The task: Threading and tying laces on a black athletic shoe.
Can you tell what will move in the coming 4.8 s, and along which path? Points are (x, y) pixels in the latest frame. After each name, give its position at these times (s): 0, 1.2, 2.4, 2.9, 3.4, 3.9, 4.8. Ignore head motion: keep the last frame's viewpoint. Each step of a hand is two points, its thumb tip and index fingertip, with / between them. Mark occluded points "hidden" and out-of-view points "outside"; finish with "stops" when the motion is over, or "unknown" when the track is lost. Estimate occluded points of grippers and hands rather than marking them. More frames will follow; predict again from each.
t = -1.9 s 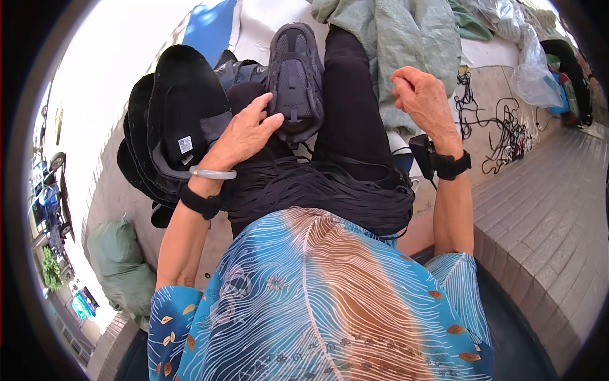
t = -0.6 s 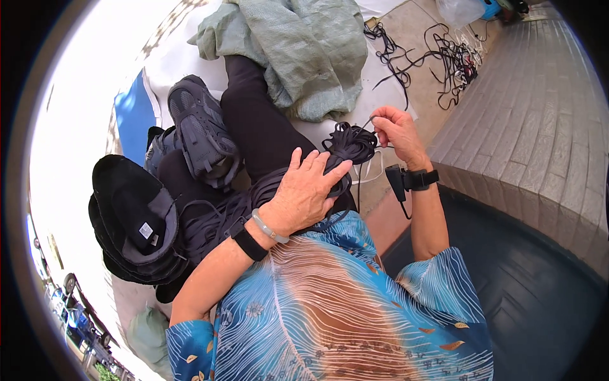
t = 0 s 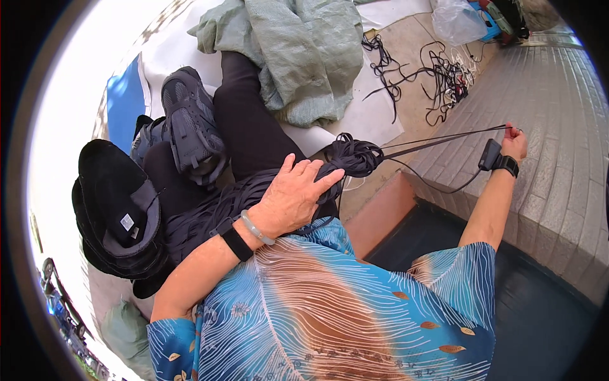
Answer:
flat black shoelace: (447, 137) (261, 157) (385, 140) (171, 188) (171, 198) (185, 211) (179, 173)
left hand: (313, 195)/(339, 169) (170, 130)/(187, 141) (259, 148)/(267, 165) (134, 221)/(135, 217) (117, 222)/(128, 222) (110, 235)/(110, 242) (134, 158)/(139, 153)
right hand: (512, 127)/(512, 127) (331, 140)/(332, 139) (489, 84)/(482, 86) (186, 131)/(209, 122) (211, 174)/(220, 166) (272, 129)/(284, 131) (218, 140)/(217, 141)

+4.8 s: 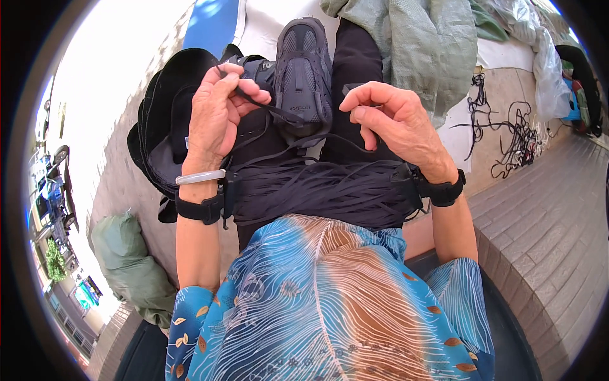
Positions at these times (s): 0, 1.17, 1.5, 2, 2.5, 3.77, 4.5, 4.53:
flat black shoelace: (290, 119) (310, 154) (324, 147) (338, 138) (342, 129) (319, 66) (312, 65) (312, 65)
left hand: (238, 76)/(245, 73) (256, 101)/(264, 93) (309, 108)/(334, 130) (289, 96)/(309, 106) (336, 147)/(339, 150) (299, 66)/(289, 75) stops
right hand: (355, 110)/(349, 110) (360, 127)/(359, 123) (294, 215)/(290, 206) (394, 152)/(392, 150) (347, 100)/(335, 111) (323, 65)/(324, 69) (316, 65)/(320, 68) (316, 66)/(320, 69)

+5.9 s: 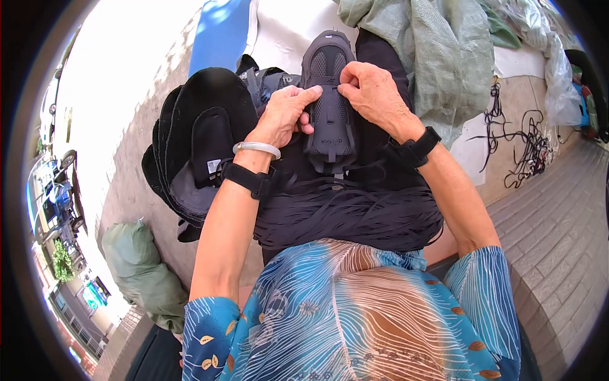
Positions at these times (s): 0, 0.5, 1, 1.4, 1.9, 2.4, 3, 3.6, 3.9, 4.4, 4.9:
flat black shoelace: (335, 87) (332, 87) (327, 88) (307, 92) (307, 96) (292, 83) (321, 87) (191, 139) (147, 167) (153, 250) (158, 225)
left hand: (319, 89)/(309, 99) (321, 89)/(310, 98) (323, 92)/(318, 89) (300, 91)/(294, 96) (280, 89)/(278, 78) (291, 88)/(302, 89) (318, 99)/(324, 107) unknown
right hand: (347, 85)/(346, 85) (343, 83)/(344, 86) (344, 86)/(344, 87) (333, 86)/(325, 77) (333, 89)/(319, 83) (308, 102)/(301, 97) (323, 82)/(318, 85) (363, 137)/(358, 129) (272, 173)/(258, 131) (291, 174)/(293, 167) (449, 68)/(444, 71)

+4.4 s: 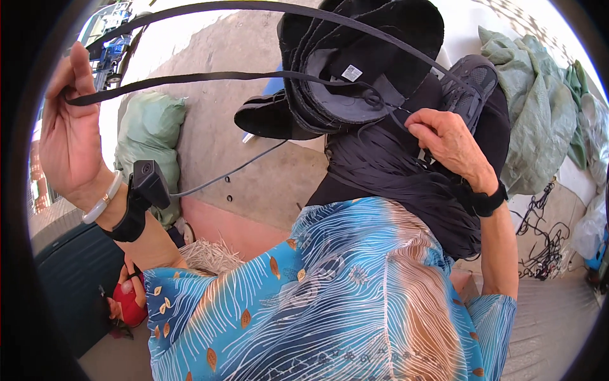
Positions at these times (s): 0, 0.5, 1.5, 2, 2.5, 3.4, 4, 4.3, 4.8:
flat black shoelace: (276, 74) (326, 53) (258, 88) (279, 82) (304, 76) (500, 159) (514, 113) (481, 100) (465, 94)
right hand: (415, 129)/(414, 126) (552, 136)/(546, 137) (499, 106)/(496, 108) (473, 130)/(476, 134) (490, 120)/(488, 123) (534, 153)/(520, 147) (598, 248)/(605, 237) (498, 121)/(496, 115) (480, 107)/(477, 105)

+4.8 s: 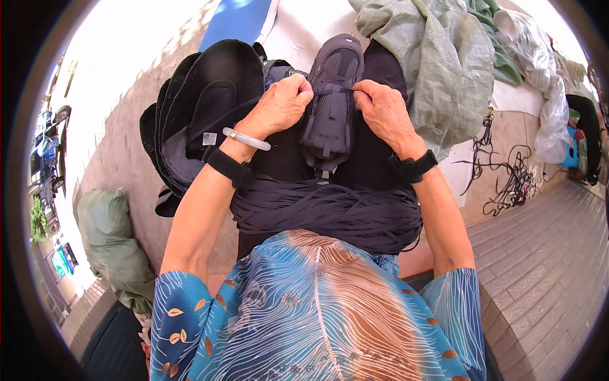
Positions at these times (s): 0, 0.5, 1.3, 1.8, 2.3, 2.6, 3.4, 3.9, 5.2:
flat black shoelace: (338, 89) (338, 85) (321, 86) (322, 81) (333, 86) (337, 87) (336, 87) (337, 87) (342, 85)
left hand: (308, 91)/(301, 92) (310, 74)/(306, 74) (312, 99)/(302, 105) (311, 88)/(308, 87) (305, 83)/(303, 85) (309, 85)/(302, 85) (319, 73)/(311, 73) (325, 76)/(316, 84) (322, 95)/(315, 78)
right hand: (358, 93)/(357, 91) (361, 85)/(361, 82) (330, 84)/(327, 76) (337, 82)/(333, 76) (360, 91)/(357, 92) (363, 98)/(359, 101) (360, 88)/(358, 97) (353, 89)/(354, 95) (356, 109)/(362, 99)

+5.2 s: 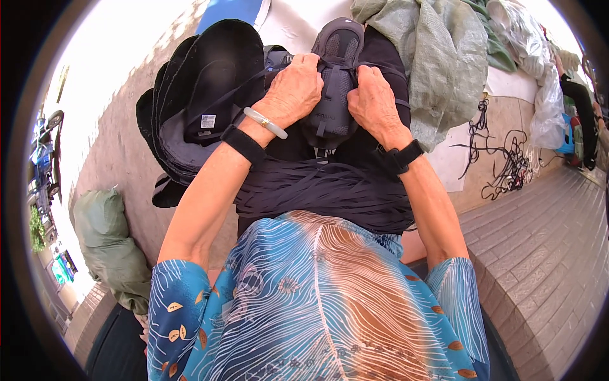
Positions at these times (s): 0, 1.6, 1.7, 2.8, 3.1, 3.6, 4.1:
flat black shoelace: (339, 66) (346, 70) (347, 71) (330, 68) (326, 69) (327, 69) (317, 57)
left hand: (319, 76)/(312, 59) (340, 84)/(334, 76) (342, 83)/(335, 76) (315, 86)/(316, 60) (316, 78)/(314, 57) (312, 75)/(313, 60) (301, 64)/(305, 49)
right hand: (354, 89)/(360, 79) (356, 95)/(354, 86) (356, 95)/(354, 86) (334, 81)/(339, 79) (325, 75)/(335, 73) (325, 72)/(338, 76) (325, 64)/(335, 63)

